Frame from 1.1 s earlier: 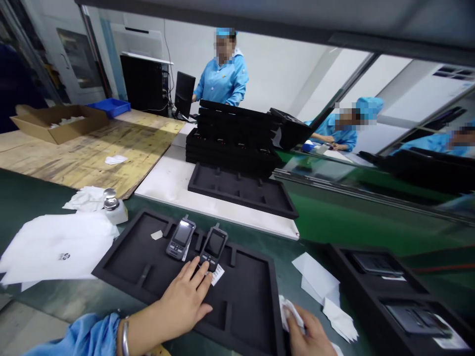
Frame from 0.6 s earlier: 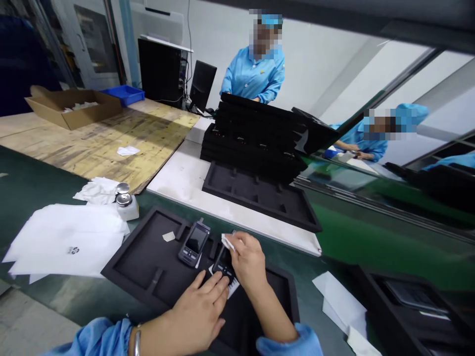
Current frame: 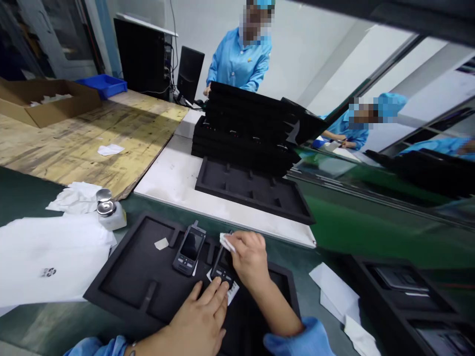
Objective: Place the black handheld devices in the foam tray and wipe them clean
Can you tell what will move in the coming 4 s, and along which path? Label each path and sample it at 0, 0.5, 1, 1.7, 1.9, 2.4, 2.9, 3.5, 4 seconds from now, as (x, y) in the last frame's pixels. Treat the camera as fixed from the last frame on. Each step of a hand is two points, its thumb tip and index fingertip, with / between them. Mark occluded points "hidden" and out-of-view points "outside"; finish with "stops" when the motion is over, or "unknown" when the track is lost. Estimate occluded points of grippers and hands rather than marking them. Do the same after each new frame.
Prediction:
crumpled white cloth: (226, 242) (219, 266) (227, 243) (240, 270) (235, 245) (182, 243) (188, 265) (185, 256) (188, 268)
left hand: (229, 338)/(231, 298) (223, 333)/(228, 300) (223, 332)/(227, 300) (228, 337)/(227, 302) (229, 335)/(229, 301) (193, 310)/(194, 277) (194, 310)/(197, 276) (187, 306)/(195, 279) (182, 305)/(195, 280)
right hand: (232, 257)/(220, 252) (229, 258)/(218, 254) (237, 257)/(226, 252) (241, 262)/(229, 256) (240, 260)/(230, 253) (197, 246)/(185, 243) (201, 248)/(189, 245) (202, 252)/(189, 248) (198, 248)/(187, 247)

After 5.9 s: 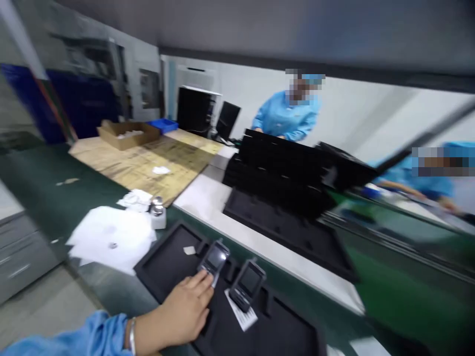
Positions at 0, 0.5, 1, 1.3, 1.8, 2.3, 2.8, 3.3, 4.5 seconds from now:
black handheld device: (214, 261) (214, 259) (213, 257) (213, 256) (211, 269) (198, 278) (202, 266) (212, 254) (212, 254)
small white wipe: hidden (157, 210) (159, 210) (247, 244) (268, 296) (205, 283) (252, 283) (313, 337) outside

